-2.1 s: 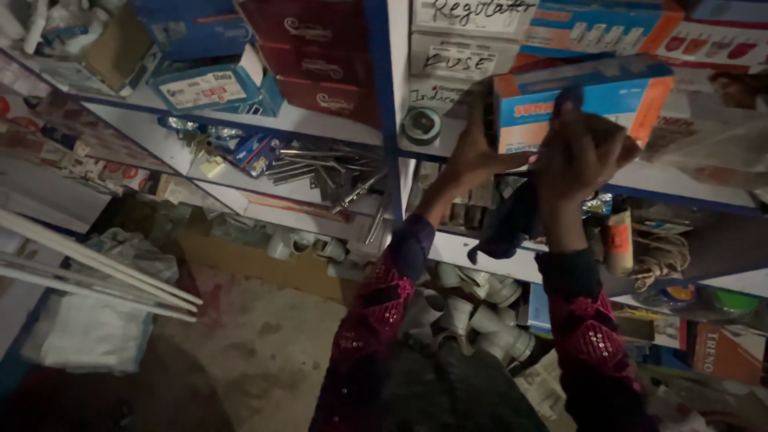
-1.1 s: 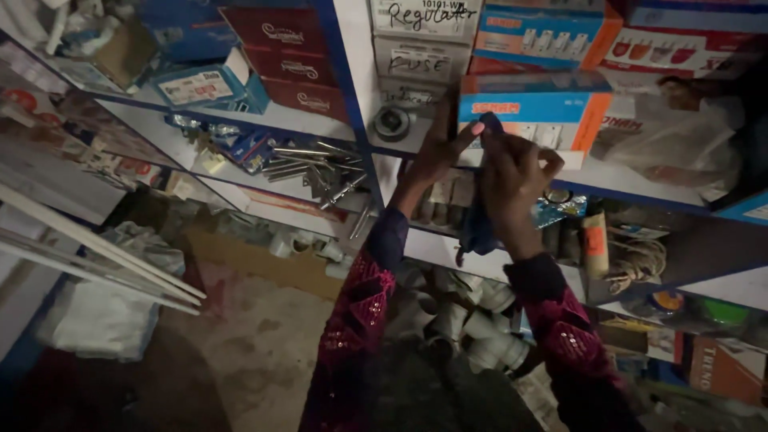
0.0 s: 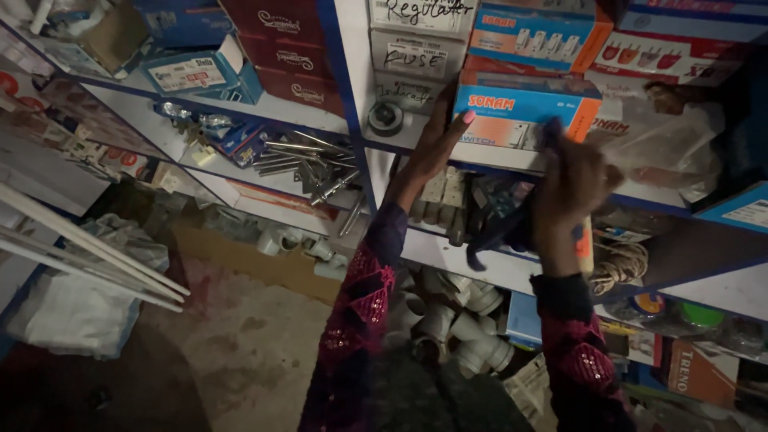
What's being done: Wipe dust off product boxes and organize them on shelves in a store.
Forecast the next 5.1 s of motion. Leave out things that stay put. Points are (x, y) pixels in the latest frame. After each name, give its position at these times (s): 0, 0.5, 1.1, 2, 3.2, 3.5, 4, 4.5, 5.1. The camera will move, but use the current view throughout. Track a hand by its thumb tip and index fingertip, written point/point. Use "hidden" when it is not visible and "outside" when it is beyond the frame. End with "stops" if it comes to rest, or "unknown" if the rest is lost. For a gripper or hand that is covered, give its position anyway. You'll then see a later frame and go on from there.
blue and orange Sonam product box: (524, 121) (519, 126) (516, 125) (515, 124) (506, 135) (512, 133) (512, 132) (516, 132) (524, 147)
dark blue dusting cloth: (516, 218) (455, 217) (485, 224) (538, 216) (470, 222) (457, 228) (511, 203) (513, 240) (515, 242)
left hand: (470, 113)/(460, 76) (445, 104)/(456, 86) (447, 103)/(455, 78) (476, 152)/(462, 88) (468, 161)/(451, 103) (466, 156)/(454, 102) (474, 157)/(460, 99) (476, 154)/(461, 97) (489, 161)/(466, 97)
right hand: (548, 153)/(559, 135) (471, 128)/(465, 118) (507, 143)/(501, 120) (585, 127)/(596, 117) (487, 133)/(485, 102) (476, 152)/(473, 128) (518, 151)/(522, 136) (546, 150)/(556, 136) (568, 163)/(576, 153)

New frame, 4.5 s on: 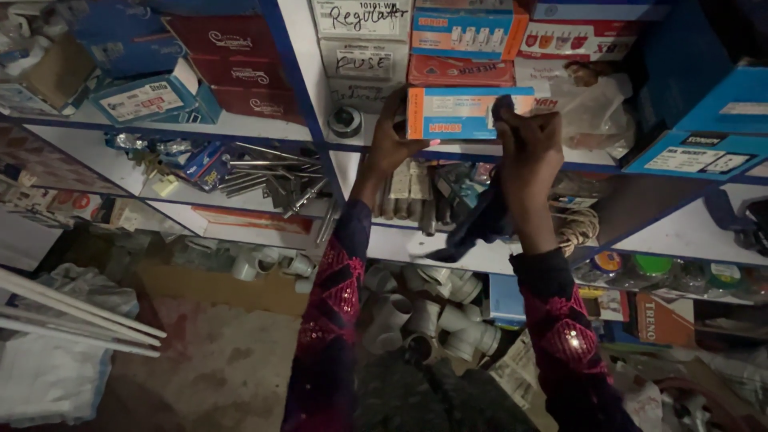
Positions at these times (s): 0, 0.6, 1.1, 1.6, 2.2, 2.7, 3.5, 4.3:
blue and orange Sonam product box: (470, 114) (480, 127) (472, 111) (463, 116) (460, 115) stops
dark blue dusting cloth: (482, 216) (485, 218) (482, 213) (458, 210) (464, 208) (442, 206) (453, 214) (454, 204)
left hand: (436, 140)/(413, 86) (449, 144)/(419, 86) (437, 160)/(414, 94) (435, 167)/(387, 96) (415, 120)/(398, 81) (397, 112)/(389, 81) (390, 108)/(387, 81) (390, 109)/(381, 81)
right hand: (500, 127)/(507, 111) (521, 136)/(527, 125) (513, 128)/(521, 119) (477, 123)/(484, 112) (478, 117)/(483, 106) (449, 122)/(455, 105) (467, 148)/(469, 139) (475, 109)/(477, 97)

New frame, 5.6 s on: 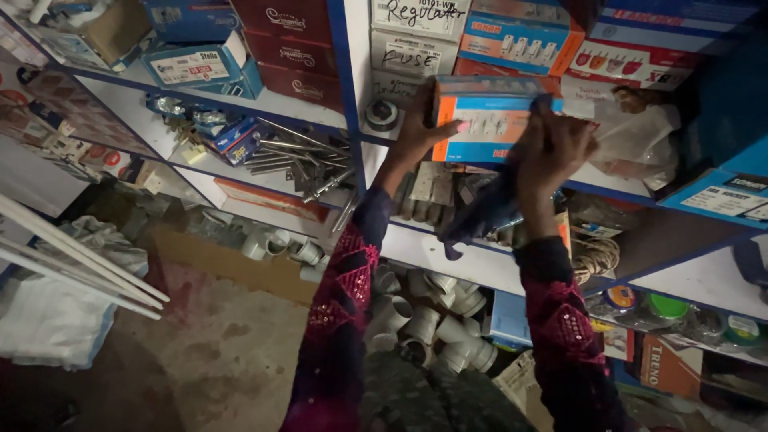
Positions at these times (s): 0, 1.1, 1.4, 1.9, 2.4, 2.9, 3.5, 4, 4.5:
blue and orange Sonam product box: (494, 120) (496, 128) (492, 132) (493, 134) (492, 127) (488, 130) (488, 123) (492, 117) (485, 107)
dark blue dusting cloth: (486, 206) (472, 209) (439, 218) (440, 199) (473, 216) (470, 224) (490, 225) (483, 222) (471, 215)
left hand: (465, 125)/(447, 75) (459, 144)/(448, 93) (455, 145)/(447, 101) (454, 143)/(447, 97) (454, 143)/(448, 94) (455, 150)/(444, 96) (468, 154)/(449, 77) (452, 148)/(464, 109) (456, 143)/(428, 60)
right hand: (533, 119)/(540, 111) (507, 130)/(515, 116) (450, 145)/(449, 129) (455, 130)/(456, 108) (526, 149)/(532, 134) (519, 156)/(521, 147) (553, 159)/(567, 149) (549, 156)/(562, 149) (520, 139)/(531, 135)

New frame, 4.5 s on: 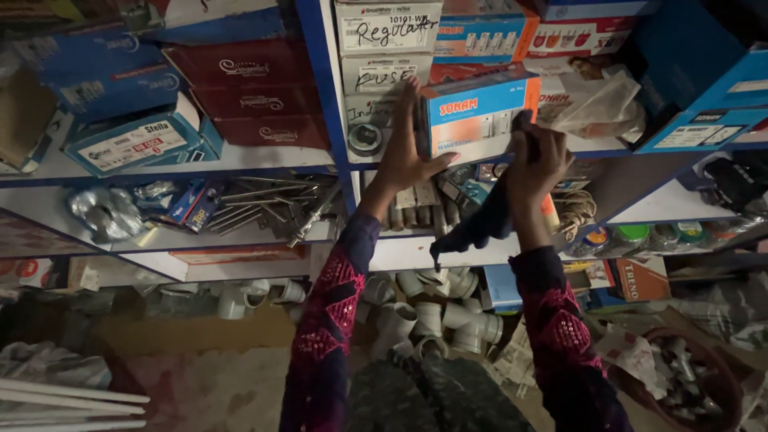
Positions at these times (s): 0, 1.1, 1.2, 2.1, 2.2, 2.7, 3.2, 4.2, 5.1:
blue and orange Sonam product box: (480, 115) (479, 115) (481, 115) (485, 117) (484, 117) (489, 112) (502, 123) (500, 121) (504, 103)
dark blue dusting cloth: (486, 218) (477, 207) (466, 209) (463, 212) (478, 207) (508, 198) (493, 208) (522, 204) (550, 200)
left hand: (457, 155)/(413, 82) (453, 154)/(421, 85) (454, 155)/(422, 86) (456, 153)/(423, 85) (456, 154)/(424, 85) (452, 155)/(425, 79) (441, 149)/(442, 97) (453, 146)/(441, 91) (494, 140)/(501, 73)
right hand: (513, 136)/(522, 130) (504, 113)/(514, 103) (485, 119)/(493, 105) (474, 136)/(465, 121) (501, 123)/(504, 106) (546, 107)/(553, 92) (485, 142)/(474, 121) (531, 122)/(532, 100) (573, 98)/(580, 80)

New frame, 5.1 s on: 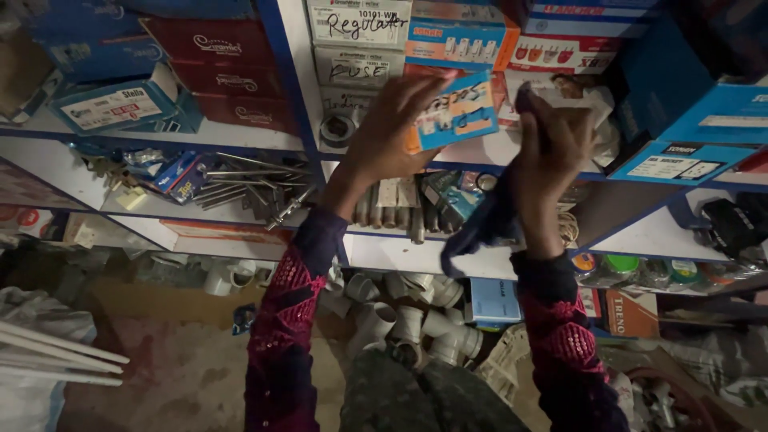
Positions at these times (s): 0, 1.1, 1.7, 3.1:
blue and orange Sonam product box: (451, 113) (491, 122) (483, 126) (452, 113)
dark blue dusting cloth: (490, 216) (482, 231) (483, 218) (480, 220)
left hand: (446, 149)/(442, 81) (477, 159)/(475, 88) (475, 161)/(469, 91) (447, 135)/(414, 65)
right hand: (522, 115)/(528, 98) (483, 144)/(486, 129) (508, 119)/(501, 100) (528, 114)/(541, 101)

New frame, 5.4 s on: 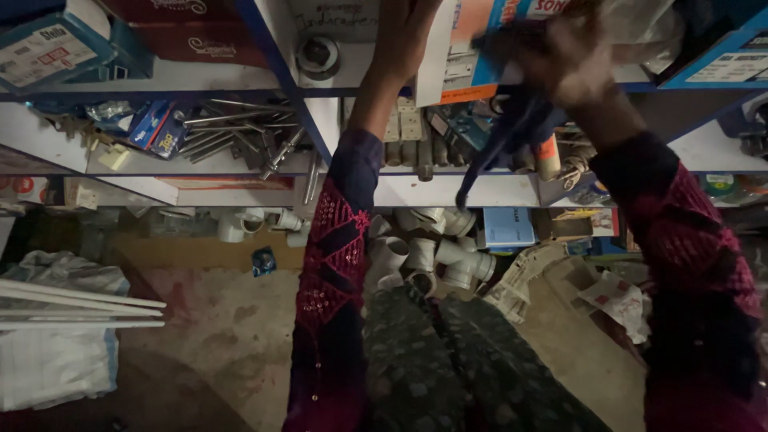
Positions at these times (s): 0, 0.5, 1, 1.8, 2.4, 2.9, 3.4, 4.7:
blue and orange Sonam product box: hidden (472, 36) (467, 26) (469, 35) (470, 29) (473, 32) (478, 25) outside
dark blue dusting cloth: (514, 126) (509, 120) (489, 115) (495, 150) (470, 147) (481, 149) (487, 148) (462, 125)
right hand: (508, 61)/(488, 48) (485, 63)/(473, 45) (501, 1)/outside (505, 52)/(498, 43) (475, 64)/(479, 71) (495, 75)/(491, 71) (522, 72)/(527, 61) outside

